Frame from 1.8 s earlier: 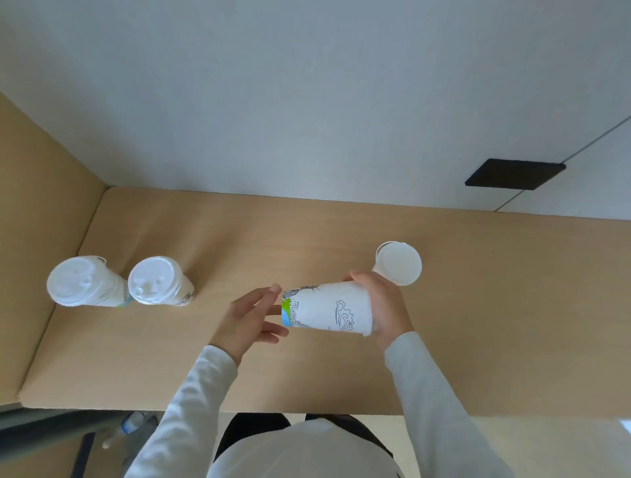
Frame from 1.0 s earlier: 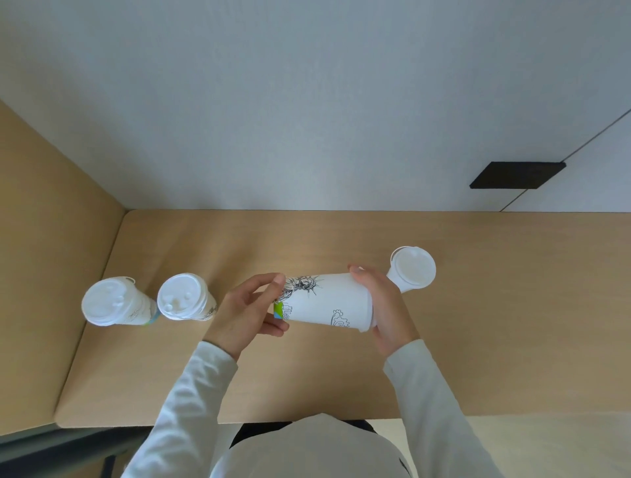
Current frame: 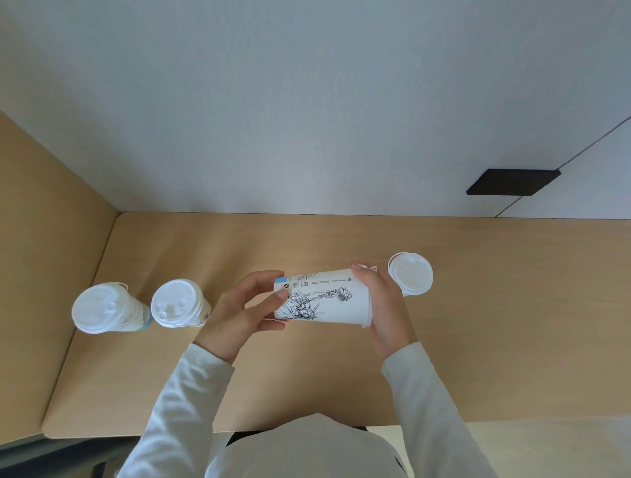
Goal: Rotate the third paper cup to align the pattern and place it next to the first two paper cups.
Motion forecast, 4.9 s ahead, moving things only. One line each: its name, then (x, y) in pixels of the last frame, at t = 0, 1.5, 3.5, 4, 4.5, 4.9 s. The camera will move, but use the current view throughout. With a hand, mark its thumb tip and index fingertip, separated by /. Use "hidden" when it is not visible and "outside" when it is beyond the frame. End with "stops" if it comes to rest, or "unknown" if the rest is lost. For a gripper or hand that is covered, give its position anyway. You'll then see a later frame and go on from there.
white printed paper cup with lid: (324, 297) (323, 289) (363, 292) (357, 274) (335, 270) (281, 289)
left hand: (285, 290)/(286, 277) (281, 284)/(278, 271) (382, 322)/(381, 261) (334, 275)/(322, 243) (335, 273)/(331, 259) (258, 298)/(263, 284)

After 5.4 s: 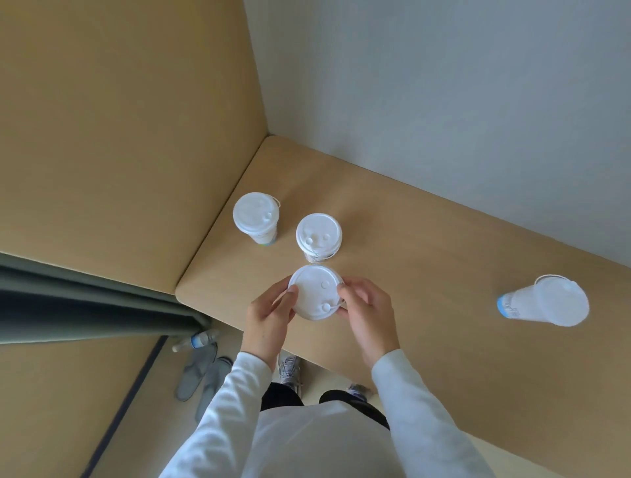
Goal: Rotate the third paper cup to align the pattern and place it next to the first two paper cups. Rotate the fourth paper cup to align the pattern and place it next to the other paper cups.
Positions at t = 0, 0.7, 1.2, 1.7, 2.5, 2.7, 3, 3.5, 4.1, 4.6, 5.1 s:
white printed paper cup with lid: (315, 293) (248, 265) (248, 265) (232, 265) stops
white printed paper cup with lid: (544, 302) (544, 302) (544, 302) (544, 302) (544, 302) (530, 295) (516, 314) (492, 347) (474, 353) (482, 357) (477, 350)
left hand: (293, 290)/(303, 278) (215, 257)/(224, 252) (215, 255)/(221, 250) (291, 241)/(284, 220) (572, 321)/(546, 279) (566, 321)/(542, 280) (544, 341)/(522, 307) (511, 321)/(504, 323) (478, 317)/(490, 331) (549, 317)/(515, 323) (472, 316)/(484, 333)
right hand: (340, 290)/(333, 285) (252, 261)/(248, 265) (253, 266)/(251, 269) (314, 256)/(325, 242) (582, 311)/(593, 291) (573, 310)/(583, 286) (564, 335)/(567, 308) (537, 340)/(530, 339) (516, 338)/(517, 347) (543, 357)/(516, 354) (524, 334)/(518, 350)

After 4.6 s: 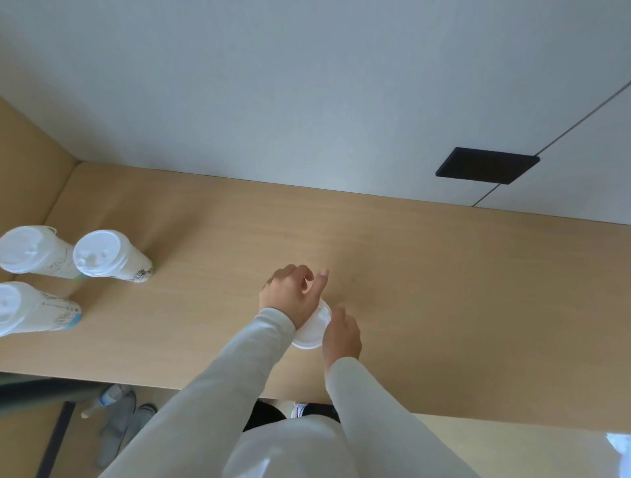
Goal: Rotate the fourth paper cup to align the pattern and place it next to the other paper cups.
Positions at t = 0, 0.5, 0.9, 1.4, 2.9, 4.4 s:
white printed paper cup with lid: (313, 324) (307, 319) (308, 319) (283, 313) (269, 263) (287, 232)
left hand: (324, 269)/(311, 284) (271, 289)/(295, 302) (279, 295)/(291, 295) (249, 281)/(274, 287) (209, 237)/(220, 241) (222, 215)/(235, 200)
right hand: (344, 308)/(333, 312) (325, 292)/(317, 308) (329, 295)/(316, 299) (282, 317)/(283, 311) (287, 230)/(282, 228) (313, 195)/(314, 191)

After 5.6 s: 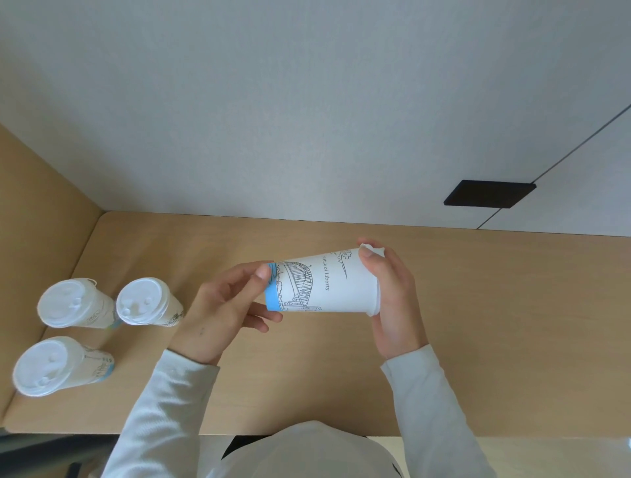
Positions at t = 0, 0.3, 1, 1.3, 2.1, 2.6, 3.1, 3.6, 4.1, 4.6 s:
white printed paper cup with lid: (326, 282) (328, 281) (330, 277) (333, 272) (330, 281) (358, 274) (371, 275) (373, 265) (309, 298) (170, 352)
left hand: (273, 269)/(278, 268) (279, 284)/(276, 260) (279, 277)/(278, 259) (286, 278)/(280, 252) (286, 279)/(281, 260) (358, 303)/(342, 236) (369, 271)/(355, 243) (369, 273)/(359, 255) (289, 305)/(290, 291) (145, 367)/(149, 353)
right hand: (359, 255)/(351, 245) (365, 254)/(355, 246) (366, 249)/(356, 241) (371, 247)/(361, 237) (367, 254)/(360, 243) (377, 257)/(347, 256) (392, 253)/(371, 244) (390, 240)/(383, 237) (331, 288)/(329, 276) (191, 339)/(188, 329)

